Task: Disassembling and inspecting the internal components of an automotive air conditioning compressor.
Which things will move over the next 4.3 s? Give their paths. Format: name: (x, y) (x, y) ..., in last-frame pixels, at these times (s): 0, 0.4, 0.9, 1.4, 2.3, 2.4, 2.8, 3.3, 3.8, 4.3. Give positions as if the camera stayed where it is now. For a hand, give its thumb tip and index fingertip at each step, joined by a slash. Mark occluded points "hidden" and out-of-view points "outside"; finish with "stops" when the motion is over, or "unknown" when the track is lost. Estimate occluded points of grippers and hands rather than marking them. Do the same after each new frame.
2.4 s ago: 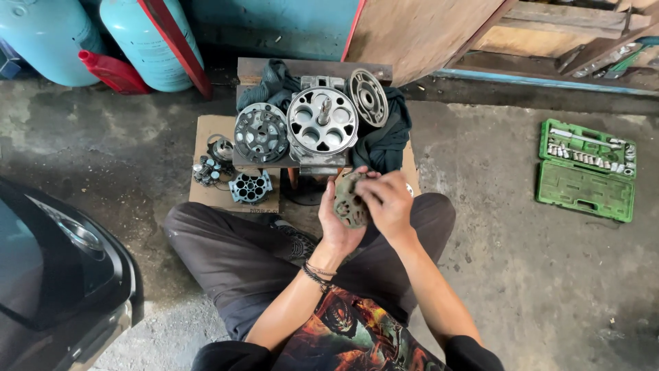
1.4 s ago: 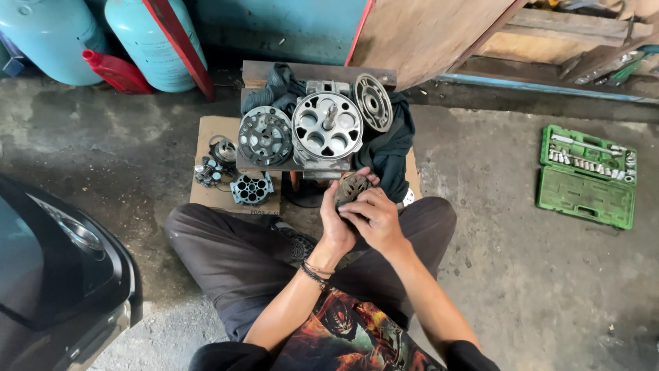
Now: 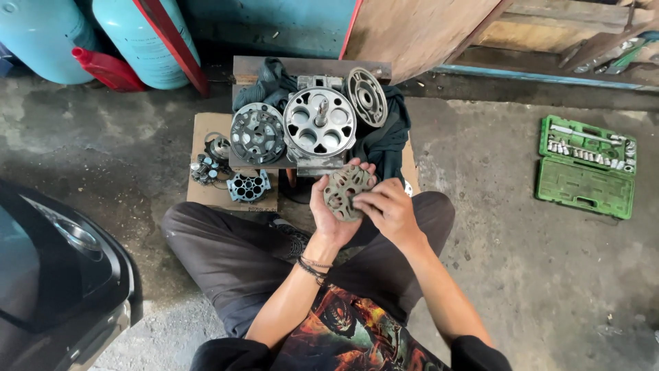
thin round metal reed valve plate: (347, 193) (351, 195) (350, 204) (332, 213) (348, 193) (346, 194) (334, 188) (331, 179) (334, 181) (337, 186)
left hand: (324, 176)/(357, 159) (329, 178)/(363, 163) (328, 196)/(337, 185) (333, 236)/(340, 236) (310, 191)/(310, 165) (311, 192)/(310, 166) (306, 197)/(307, 184) (302, 192)/(302, 181) (305, 193)/(304, 182) (308, 197)/(307, 184)
right hand: (352, 206)/(354, 203) (351, 190)/(351, 188) (390, 158)/(391, 155) (382, 180)/(369, 176) (376, 193)/(373, 183) (375, 193)/(372, 183) (368, 202)/(363, 193) (369, 195)/(363, 195) stops

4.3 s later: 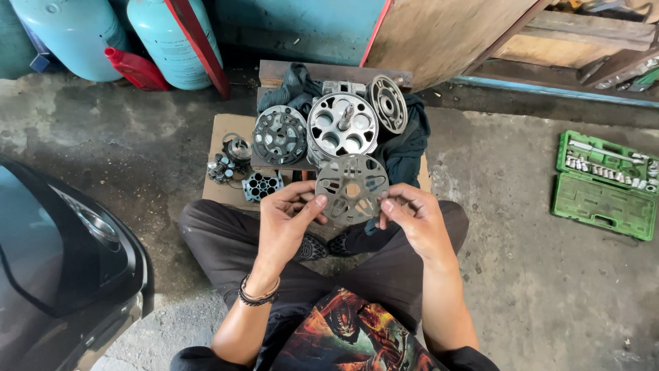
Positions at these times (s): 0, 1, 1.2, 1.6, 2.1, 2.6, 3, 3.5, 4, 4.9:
thin round metal reed valve plate: (352, 190) (353, 200) (354, 200) (354, 196) (356, 190) (356, 188) (356, 189) (356, 190) (353, 188) (353, 206)
left hand: (323, 200)/(323, 187) (326, 203)/(325, 189) (323, 202)/(325, 189) (316, 199)/(322, 177) (322, 207)/(330, 197) stops

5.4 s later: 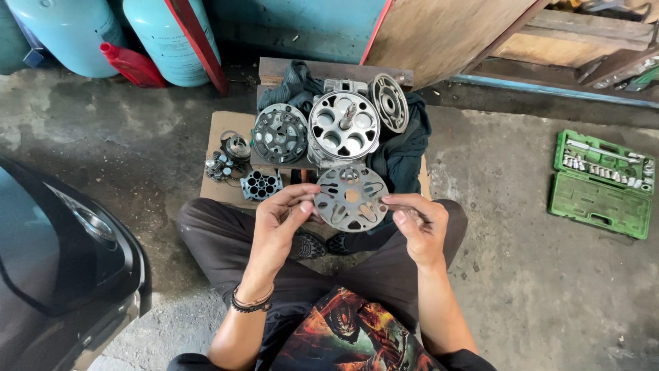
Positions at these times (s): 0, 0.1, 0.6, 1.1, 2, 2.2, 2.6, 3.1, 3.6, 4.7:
thin round metal reed valve plate: (351, 198) (353, 197) (352, 193) (351, 190) (352, 190) (351, 191) (351, 191) (346, 183) (351, 183) (343, 222)
left hand: (311, 204)/(317, 188) (316, 206)/(318, 190) (315, 203)/(314, 186) (314, 198)/(303, 177) (317, 198)/(312, 179) (316, 199)/(312, 180) (315, 199)/(313, 179) (313, 198)/(306, 180) (317, 201)/(305, 187) (314, 213)/(319, 212)
right hand: (395, 211)/(388, 202) (395, 210)/(390, 201) (387, 209)/(389, 200) (384, 205)/(391, 179) (389, 199)/(390, 184) (389, 199)/(390, 184) (388, 199)/(390, 184) (376, 210)/(380, 184) (368, 214)/(377, 192) (376, 231)/(372, 207)

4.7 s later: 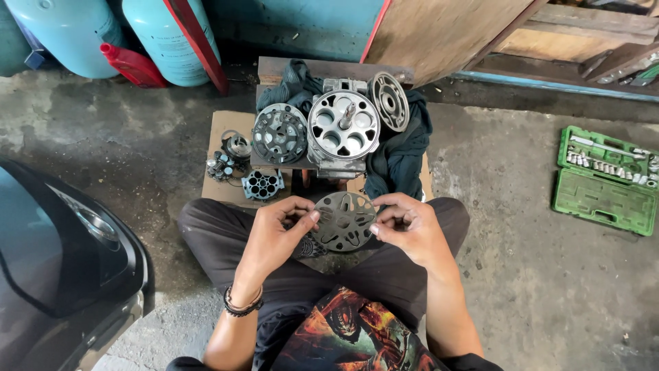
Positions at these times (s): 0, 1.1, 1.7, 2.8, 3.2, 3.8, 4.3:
thin round metal reed valve plate: (343, 222) (351, 196) (351, 187) (351, 125) (354, 115) (348, 119) (348, 120)
left hand: (314, 213)/(319, 212) (309, 192)/(321, 197) (313, 189)/(321, 198) (310, 128)/(318, 136) (313, 112)/(323, 123) (312, 116)/(316, 121) (310, 119)/(313, 121)
right hand: (376, 230)/(372, 206) (386, 191)/(393, 175) (387, 186)/(395, 171) (388, 123)/(395, 107) (391, 107)/(399, 96) (379, 118)/(382, 101) (382, 121)/(382, 108)

